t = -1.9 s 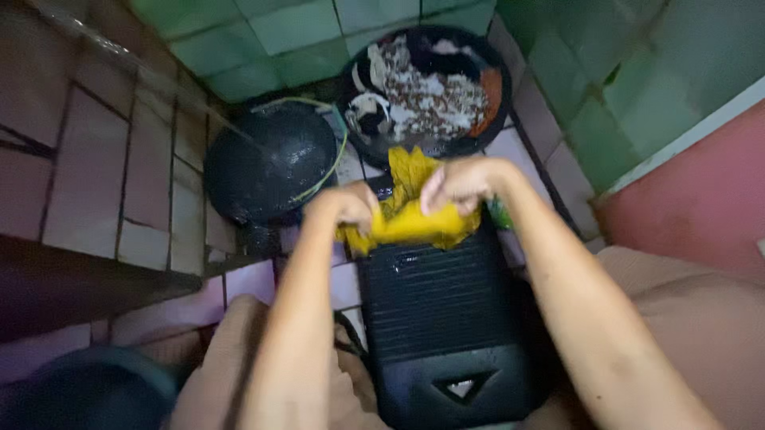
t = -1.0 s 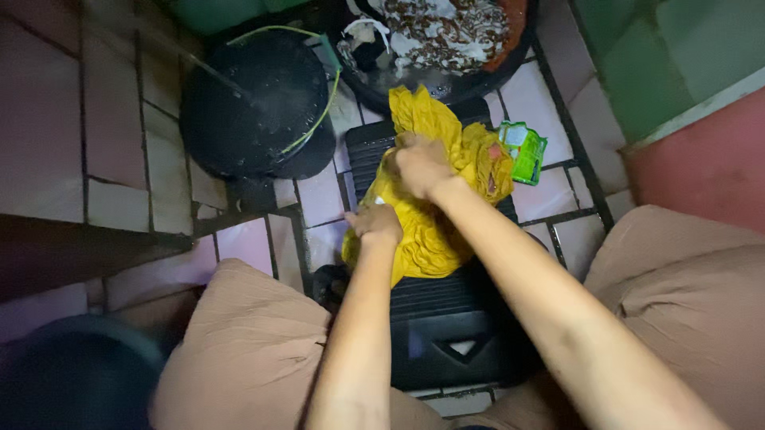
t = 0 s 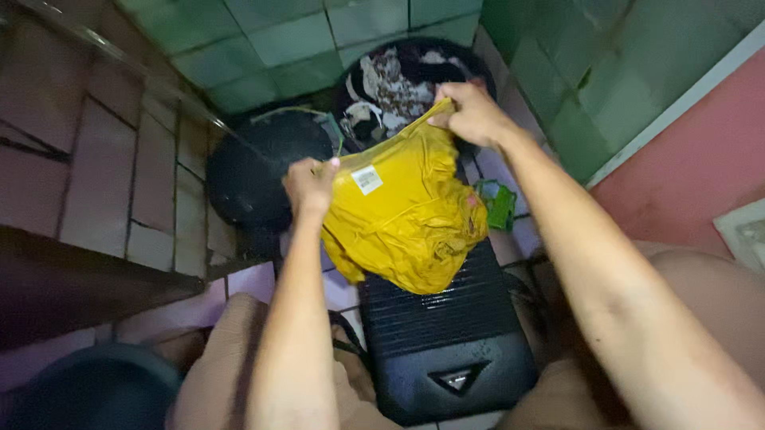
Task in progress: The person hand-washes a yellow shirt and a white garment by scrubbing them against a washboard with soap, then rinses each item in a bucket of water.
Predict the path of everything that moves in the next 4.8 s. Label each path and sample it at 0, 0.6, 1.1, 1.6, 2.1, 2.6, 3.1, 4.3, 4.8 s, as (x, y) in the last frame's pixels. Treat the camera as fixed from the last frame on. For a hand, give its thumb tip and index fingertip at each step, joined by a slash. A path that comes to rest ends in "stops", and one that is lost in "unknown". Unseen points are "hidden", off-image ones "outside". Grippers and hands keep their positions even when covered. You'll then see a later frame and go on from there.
yellow shirt: (404, 213) (449, 133) (415, 141) (413, 150) (443, 121) (447, 82) (500, 177) (449, 285) (445, 307)
left hand: (337, 163)/(324, 173) (350, 22)/(340, 23) (282, 56)/(280, 56) (327, 57)/(316, 68) outside outside outside (408, 236)/(403, 241) (399, 218)/(387, 212)
right hand: (430, 119)/(439, 112) (536, 8)/(508, 18) (480, 51)/(479, 38) (513, 105)/(507, 79) (524, 61)/outside outside (612, 18)/(592, 32) (423, 339)/(405, 332) (421, 248)/(426, 252)

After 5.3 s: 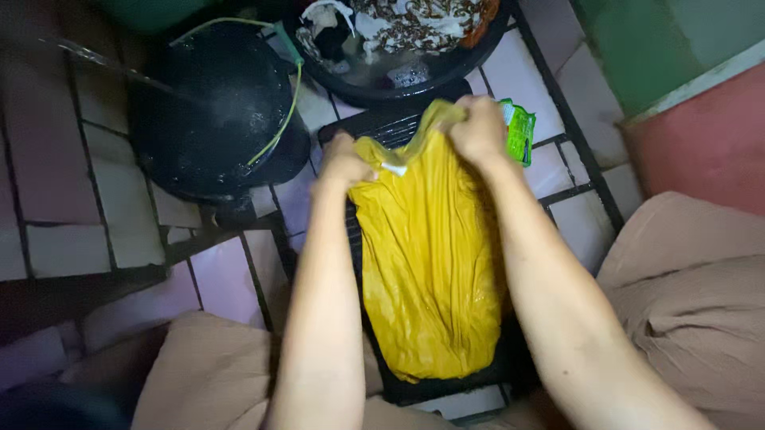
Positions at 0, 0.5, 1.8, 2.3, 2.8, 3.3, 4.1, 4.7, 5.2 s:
green Ekonomi soap packet: (518, 131) hidden (398, 126) (397, 141) (387, 159) (390, 173) (398, 189) (397, 200) (406, 202)
left hand: (377, 168)/(358, 145) (348, 163)/(344, 145) (391, 111)/(408, 113) (408, 178)/(398, 145) (392, 200)/(386, 158) (385, 219)/(387, 179) (388, 229)/(395, 196) (400, 184)/(397, 182) (400, 168)/(398, 179)
right hand: (441, 123)/(453, 117) (470, 136)/(470, 127) (436, 170)/(416, 143) (422, 180)/(428, 162) (428, 182)/(422, 167) (425, 191)/(415, 182) (432, 166)/(427, 155) (414, 171)/(414, 164) (413, 168)/(413, 159)

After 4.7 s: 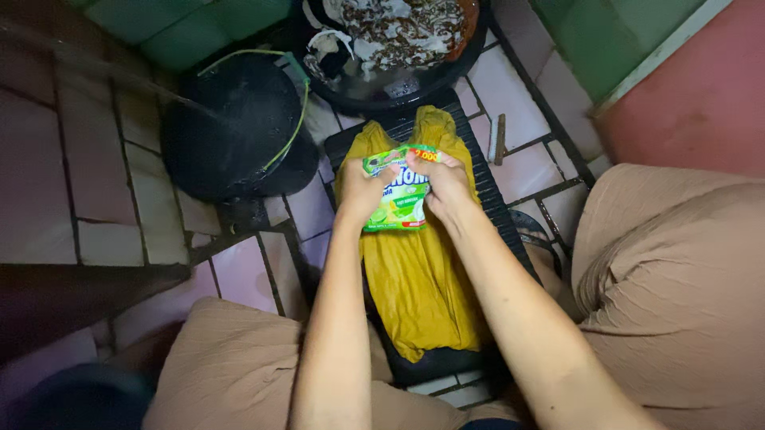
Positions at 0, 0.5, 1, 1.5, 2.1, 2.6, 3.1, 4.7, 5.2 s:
yellow shirt: (416, 253) (416, 253) (416, 253) (416, 253) (416, 253) (416, 253) (425, 232) (412, 208) (412, 208)
green Ekonomi soap packet: (398, 189) (407, 189) (387, 189) (346, 139) outside stops
small scrub brush: (498, 139) (498, 139) (498, 139) (498, 139) (497, 124) (496, 112) (421, 46) (365, 151) (357, 150)
left hand: (398, 167)/(396, 168) (397, 153)/(397, 164) (369, 159)/(373, 165) (327, 140)/(326, 136) (330, 39)/(323, 36) (252, 88)/(258, 97) (370, 139)/(377, 137) (308, 99)/(335, 126) (300, 93)/(332, 117)
right hand: (410, 156)/(410, 151) (409, 154)/(410, 148) (435, 154)/(437, 143) (418, 226)/(408, 216) (484, 121)/(509, 93) (496, 114)/(515, 107) (415, 29)/(423, 17) (362, 192)/(359, 183) (350, 190)/(362, 186)

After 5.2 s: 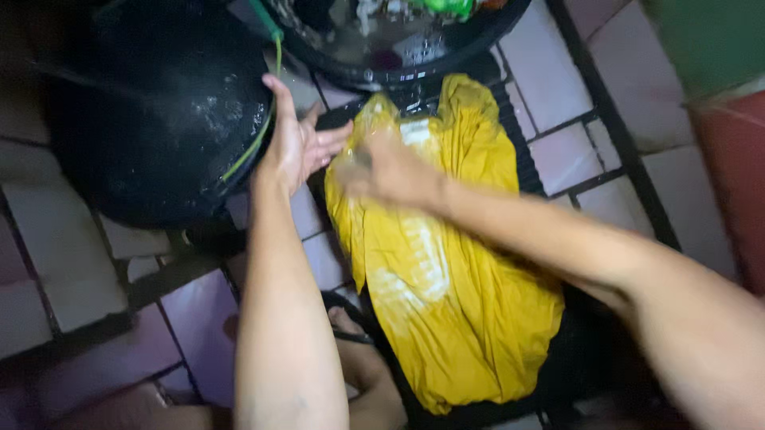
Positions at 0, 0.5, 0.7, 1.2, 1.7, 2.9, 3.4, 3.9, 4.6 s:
yellow shirt: (440, 245) (430, 233) (438, 232) (444, 230) (446, 235) (433, 225) (427, 215) (430, 199) (431, 184)
small scrub brush: (356, 165) (414, 281) (436, 142) (391, 195) (469, 104) (414, 202) (428, 141) (474, 28) (585, 4)
left hand: (265, 83)/(312, 104) (362, 138)/(360, 120) (364, 149)/(363, 119) (353, 104)/(363, 113) (387, 144)/(358, 112) (435, 247)/(358, 161) (437, 242)/(359, 157) (425, 205)/(367, 146) (474, 252)/(420, 195)
right hand: (349, 216)/(363, 205) (406, 290)/(408, 268) (421, 184)/(448, 176) (378, 202)/(389, 204) (445, 137)/(472, 107) (408, 206)/(409, 188) (418, 130)/(448, 109) (441, 69)/(461, 40) (540, 8)/(533, 3)

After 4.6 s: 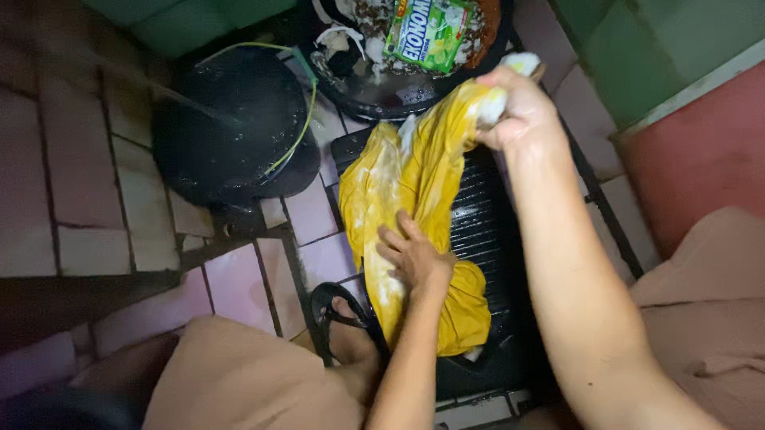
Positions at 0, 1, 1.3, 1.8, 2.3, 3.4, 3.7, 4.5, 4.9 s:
yellow shirt: (418, 215) (420, 241) (425, 237) (419, 215) (420, 250) stops
green Ekonomi soap packet: (428, 32) (428, 32) (428, 32) (428, 32) (380, 62) (417, 168) (416, 167) (406, 179) (405, 181)
small scrub brush: (512, 81) (438, 123) (447, 159) (427, 58) (385, 90) (437, 114) (442, 112) (411, 119) (424, 126)
left hand: (444, 258)/(402, 210) (389, 264)/(367, 247) (387, 186)/(364, 163) (346, 154)/(341, 145) (349, 120)/(370, 122) (414, 172)/(415, 161) (417, 172)/(417, 159) (392, 150)/(393, 152) (398, 154)/(398, 156)
right hand: (482, 82)/(479, 79) (431, 151)/(431, 117) (462, 162)/(467, 155) (429, 79)/(435, 55) (397, 110)/(383, 89) (420, 138)/(421, 112) (423, 126)/(428, 107) (401, 147)/(403, 129) (407, 136)/(414, 125)

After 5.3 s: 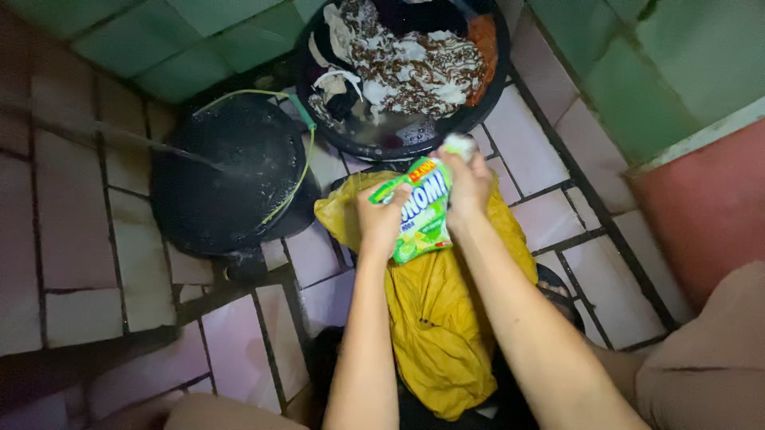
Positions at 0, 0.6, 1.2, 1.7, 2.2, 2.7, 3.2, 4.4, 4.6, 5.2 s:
yellow shirt: (436, 293) (436, 293) (422, 274) (429, 276) (430, 286) (432, 283) (427, 270) (435, 271) (428, 271) (554, 370)
green Ekonomi soap packet: (417, 210) (387, 137) (387, 137) (387, 137) (387, 137) (387, 137) (387, 137) (387, 137) (387, 137) hidden
small scrub brush: (458, 150) (484, 151) (419, 253) (429, 197) (418, 230) (373, 317) (402, 189) (464, 149) (459, 166) outside
left hand: (407, 183)/(405, 181) (255, 185)/(261, 191) (415, 309)/(353, 236) (411, 318)/(352, 243) (342, 247)/(334, 244) (269, 246)/(317, 240) (362, 248)/(339, 224) (384, 239)/(362, 223) (365, 227)/(350, 215) (220, 89)/(270, 58)
right hand: (442, 152)/(450, 141) (478, 138)/(486, 120) (410, 253)/(421, 227) (411, 238)/(430, 223) (396, 243)/(417, 231) (354, 253)/(371, 246) (389, 226)/(387, 213) (439, 183)/(446, 166) (457, 180)/(460, 148) outside

